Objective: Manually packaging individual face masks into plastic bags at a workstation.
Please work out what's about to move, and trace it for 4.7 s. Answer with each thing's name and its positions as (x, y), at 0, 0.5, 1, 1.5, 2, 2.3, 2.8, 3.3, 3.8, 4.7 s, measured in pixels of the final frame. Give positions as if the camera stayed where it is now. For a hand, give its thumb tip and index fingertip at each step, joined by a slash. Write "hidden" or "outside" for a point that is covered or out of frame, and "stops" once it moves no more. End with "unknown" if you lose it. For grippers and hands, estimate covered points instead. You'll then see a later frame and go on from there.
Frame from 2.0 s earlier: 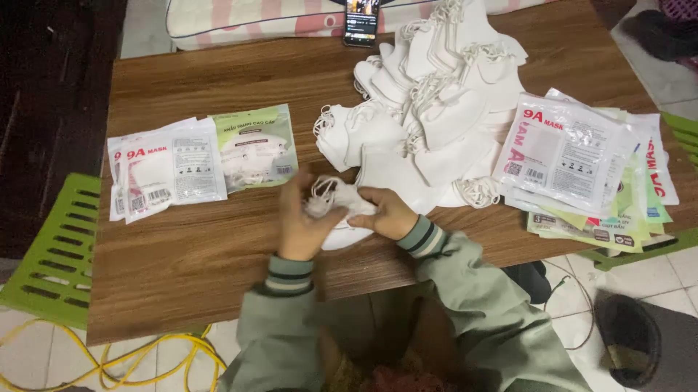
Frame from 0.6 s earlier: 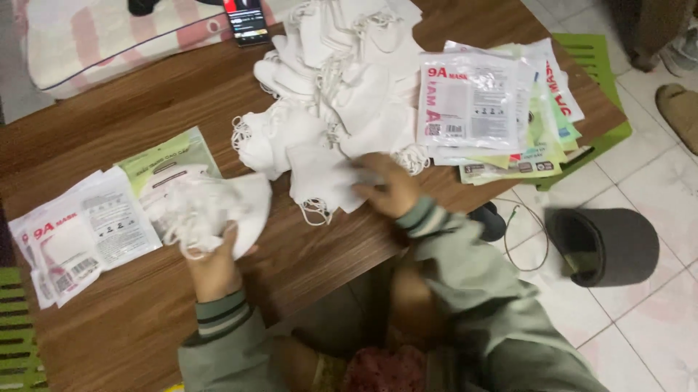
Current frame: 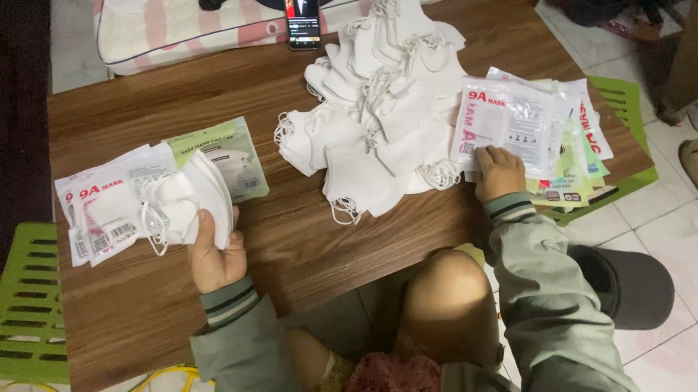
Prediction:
stack of white face masks: (193, 203) (185, 205) (179, 207) (171, 210) (317, 193) (377, 161) (374, 166) (367, 172) (323, 219) (327, 231)
white 9A mask plastic bag: (505, 127) (509, 123) (488, 121) (300, 247) (290, 252) (289, 237) (278, 245) (274, 248) (279, 252) (265, 251)
left hand: (202, 211)/(206, 205) (194, 212)/(199, 204) (189, 212)/(193, 204) (185, 216)/(187, 205) (318, 213)/(298, 195) (322, 243)/(302, 210) (309, 223)/(290, 213) (321, 235)/(305, 219) (317, 221)/(306, 215) (303, 229)/(297, 220)
right hand: (478, 174)/(478, 151) (500, 155)/(497, 140) (483, 134)/(486, 129) (262, 231)/(270, 222) (297, 190)/(300, 175) (375, 162)/(384, 155) (366, 154)/(375, 147) (360, 164)/(367, 150) (333, 209)/(322, 210) (326, 228)/(319, 207)

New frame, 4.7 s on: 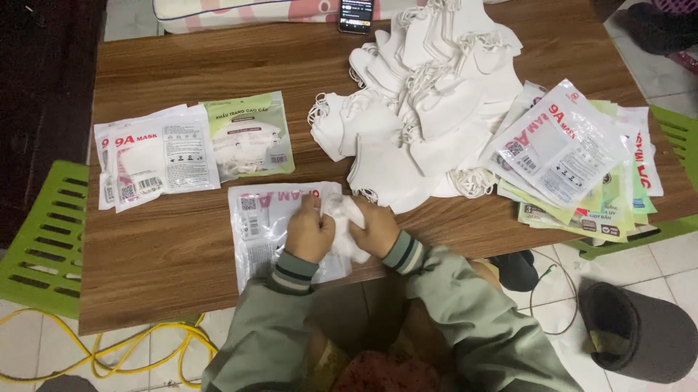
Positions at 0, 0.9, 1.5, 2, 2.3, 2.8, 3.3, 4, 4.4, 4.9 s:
white 9A mask plastic bag: (284, 232) (288, 222) (298, 220) (300, 217) (298, 217) (342, 212) (354, 215) (360, 202) (354, 220) (317, 200)
left hand: (323, 217)/(319, 207) (327, 212)/(323, 197) (345, 214)/(342, 198) (351, 216)/(351, 204) (345, 213)/(347, 205) (375, 217)/(360, 226) (340, 216)/(335, 202) (356, 222)/(367, 214) (323, 204)/(287, 175) (278, 184)/(235, 176)
right hand: (347, 220)/(344, 198) (347, 211)/(347, 198) (340, 204)/(334, 200) (347, 223)/(336, 221) (336, 223)/(330, 215) (353, 209)/(347, 207) (374, 181)/(363, 185) (394, 174)/(385, 176) (372, 190)/(368, 176) (335, 205)/(339, 195)

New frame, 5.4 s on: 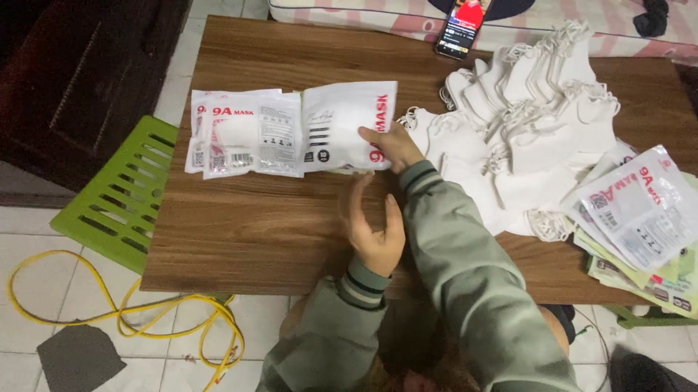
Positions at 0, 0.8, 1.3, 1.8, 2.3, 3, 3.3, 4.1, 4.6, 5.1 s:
stack of white face masks: hidden (466, 200) (466, 200) (462, 193) (457, 223) (431, 201) (428, 200) (454, 220) (451, 220) (434, 200)
left hand: (385, 195)/(365, 175) (400, 204)/(400, 190) (438, 194)/(435, 186) (421, 189)/(419, 184) (445, 200)/(438, 187) (405, 184)/(412, 182) (406, 184)/(410, 182) (430, 195)/(439, 194) (431, 194)/(437, 191) (414, 185)/(417, 179)
right hand: (351, 128)/(359, 124) (474, 209)/(490, 179) (467, 205)/(479, 175) (468, 206)/(473, 178) (452, 212)/(452, 205) (469, 192)/(476, 172) (473, 190)/(476, 177) (454, 206)/(453, 204) (451, 208)/(450, 206) (471, 193)/(480, 170)

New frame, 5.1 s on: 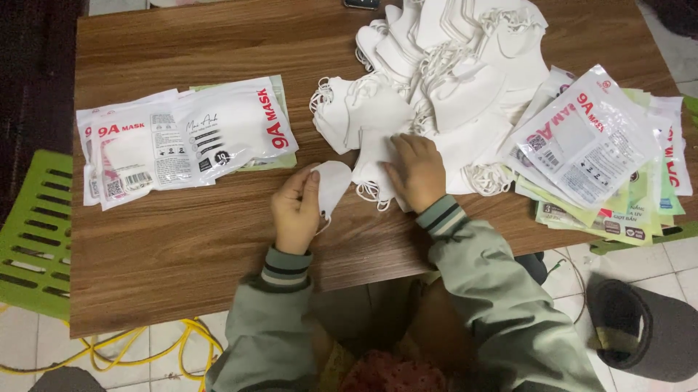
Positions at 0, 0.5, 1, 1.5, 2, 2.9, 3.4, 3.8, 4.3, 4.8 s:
stack of white face masks: (329, 186) (330, 187) (357, 201) (355, 203) (357, 204) (337, 195) (322, 189) (356, 203) (331, 192) (333, 192)
left hand: (312, 172)/(317, 164) (309, 172)/(315, 167) (323, 176)/(331, 171) (328, 176)/(337, 173) (340, 184)/(342, 173) (317, 183)/(329, 176) (315, 178)/(318, 172) (337, 181)/(339, 181) (314, 178)/(317, 179) (309, 172)/(321, 179)
right hand: (386, 164)/(391, 137) (386, 164)/(388, 141) (371, 184)/(372, 181) (360, 187)/(364, 186) (356, 188)/(359, 183) (388, 170)/(393, 139) (388, 157)/(389, 148) (368, 188)/(367, 183) (387, 164)/(392, 143) (391, 173)/(397, 130)

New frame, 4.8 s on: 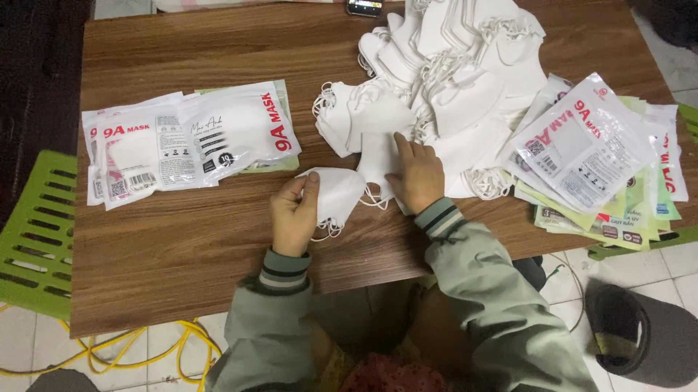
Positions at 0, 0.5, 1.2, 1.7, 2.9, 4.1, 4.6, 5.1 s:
stack of white face masks: (335, 195) (333, 194) (326, 191) (358, 203) (343, 201) (346, 196) (351, 190) (293, 171)
left hand: (311, 175)/(323, 182) (312, 176)/(320, 185) (308, 175)/(315, 180) (323, 175)/(331, 179) (311, 176)/(315, 175) (328, 183)/(310, 155) (331, 185)/(309, 153) (277, 173)/(271, 156)
right hand: (391, 177)/(398, 135) (390, 179)/(397, 136) (396, 152)/(398, 145) (373, 179)/(372, 167) (360, 195)/(362, 173) (350, 190)/(357, 161) (361, 180)/(364, 158) (399, 154)/(399, 141)

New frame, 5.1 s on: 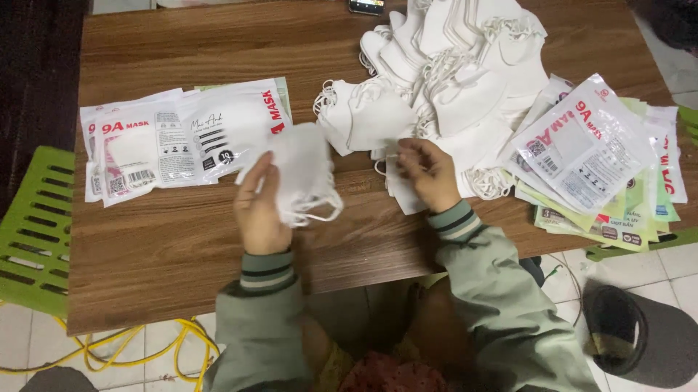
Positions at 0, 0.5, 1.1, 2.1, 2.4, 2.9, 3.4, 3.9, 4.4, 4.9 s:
stack of white face masks: (294, 169) (275, 164) (271, 164) (324, 192) (325, 191) (326, 192) (317, 189) (352, 204) (329, 191) (328, 192)
left hand: (279, 171)/(272, 153) (258, 167)/(251, 153) (260, 168)/(254, 155) (317, 179)/(320, 173) (318, 180)/(320, 174) (320, 180)/(323, 175) (315, 179)/(316, 175) (348, 184)/(348, 186) (320, 177)/(323, 174) (318, 179)/(322, 175)
right hand: (401, 153)/(401, 140) (373, 164)/(369, 155) (392, 121)/(383, 109) (398, 175)/(404, 151) (396, 175)/(404, 149) (397, 174)/(405, 149) (388, 170)/(393, 154) (357, 204)/(359, 181) (389, 167)/(395, 144) (394, 174)/(393, 143)

